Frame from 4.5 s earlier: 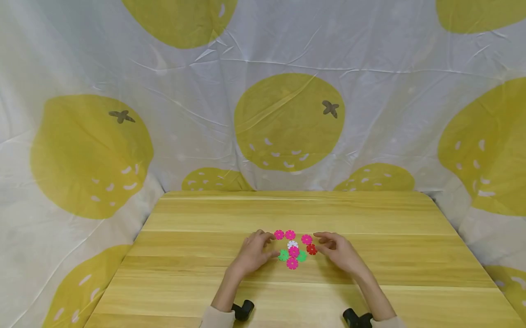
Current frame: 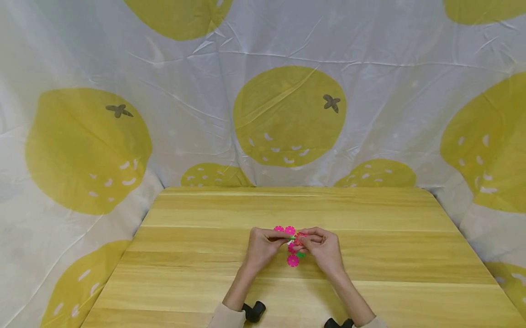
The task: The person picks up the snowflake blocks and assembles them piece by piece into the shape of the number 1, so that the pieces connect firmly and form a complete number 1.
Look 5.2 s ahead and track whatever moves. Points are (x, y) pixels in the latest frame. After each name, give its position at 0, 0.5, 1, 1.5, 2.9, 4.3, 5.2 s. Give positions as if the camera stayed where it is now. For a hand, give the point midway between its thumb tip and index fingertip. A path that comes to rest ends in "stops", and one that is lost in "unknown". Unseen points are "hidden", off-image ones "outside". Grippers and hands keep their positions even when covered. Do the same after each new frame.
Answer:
green snowflake block: (291, 239) (292, 240) (292, 239) (287, 237) (271, 237) (275, 240) (276, 240)
red snowflake block: (298, 239) (299, 239) (298, 238) (295, 237) (281, 235) (285, 240) (286, 240)
right hand: (294, 236) (295, 237) (294, 237) (292, 234) (287, 247) (293, 241) (293, 239)

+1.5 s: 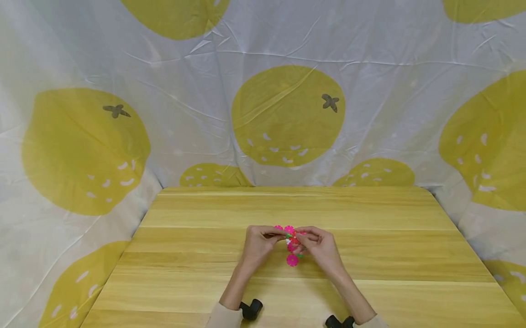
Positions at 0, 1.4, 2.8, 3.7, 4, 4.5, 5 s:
green snowflake block: (286, 237) (270, 237) (274, 240) stops
red snowflake block: (294, 237) (280, 235) (284, 240) (285, 240) (286, 241) (286, 242) (284, 237)
right hand: (291, 234) (286, 246) (292, 241) stops

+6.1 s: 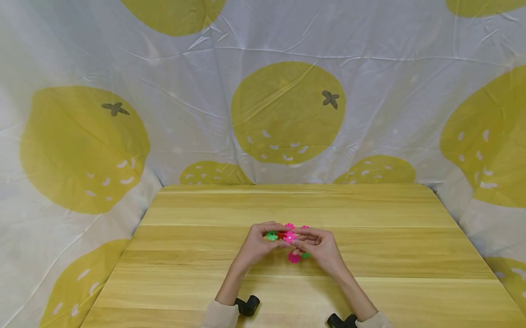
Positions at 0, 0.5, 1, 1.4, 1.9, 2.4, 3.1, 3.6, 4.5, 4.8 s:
green snowflake block: (306, 255) (306, 255) (306, 255) (304, 252) (306, 250) (309, 242) (300, 234) (297, 235) stops
right hand: (288, 238) (297, 238) (301, 246) (299, 252) (300, 253) (303, 243) (296, 234) (292, 235) stops

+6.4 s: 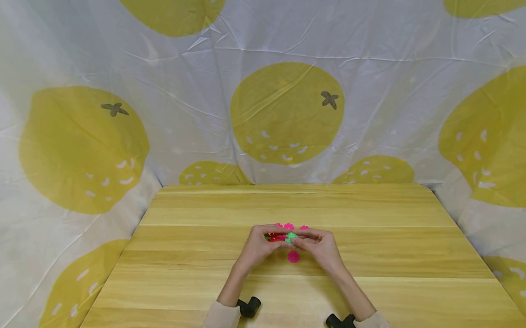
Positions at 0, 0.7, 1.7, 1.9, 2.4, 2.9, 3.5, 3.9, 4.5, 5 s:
green snowflake block: (267, 236) (256, 232) (255, 231) (256, 231) (256, 233) (258, 234) (259, 235) (259, 235) (260, 236) hidden
red snowflake block: (273, 237) (263, 233) (262, 234) (262, 234) (263, 235) (263, 235) stops
pink snowflake block: (281, 237) (271, 234) (269, 235) (270, 235) (270, 236) (272, 237) stops
green snowflake block: (291, 239) (281, 234) (279, 235) (280, 235) (280, 236) (282, 237) (283, 239) stops
pink snowflake block: (293, 257) (293, 257) (293, 257) (293, 257) (295, 255) (296, 248) (296, 238) stops
left hand: (286, 240) (276, 236) (275, 235) (276, 236) (276, 237) (277, 238) stops
right hand: (288, 237) (292, 247) (286, 257) (286, 258) (287, 256) (289, 249) (290, 238) stops

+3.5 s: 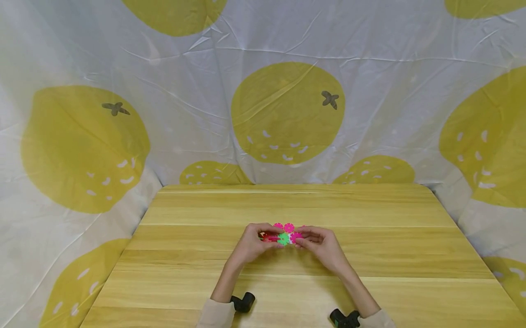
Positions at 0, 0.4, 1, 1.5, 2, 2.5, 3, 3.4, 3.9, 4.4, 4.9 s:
pink snowflake block: (274, 239) (274, 239) (275, 238) (274, 239) (274, 239) (276, 239) (276, 239) (275, 238) (274, 241) (271, 240) (261, 237)
green snowflake block: (284, 239) (284, 239) (285, 239) (284, 241) (284, 242) (285, 242) (285, 241) (284, 240) (283, 241) (280, 240) (269, 236)
pink snowflake block: (296, 238) (295, 239) (294, 238) (293, 240) (293, 241) (294, 241) (293, 240) (293, 240) (292, 241) (290, 241) (278, 236)

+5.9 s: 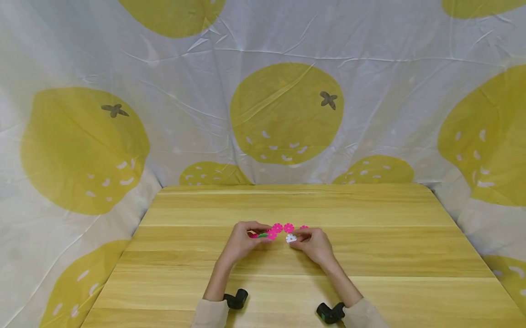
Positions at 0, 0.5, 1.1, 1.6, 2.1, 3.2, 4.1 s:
pink snowflake block: (254, 236) (253, 236) (260, 240) stops
green snowflake block: (262, 235) (262, 236) (268, 239) (271, 240) stops
pink snowflake block: (271, 234) (271, 236) (278, 239) (280, 239) stops
left hand: (267, 236) (266, 237) (274, 240) (276, 241) stops

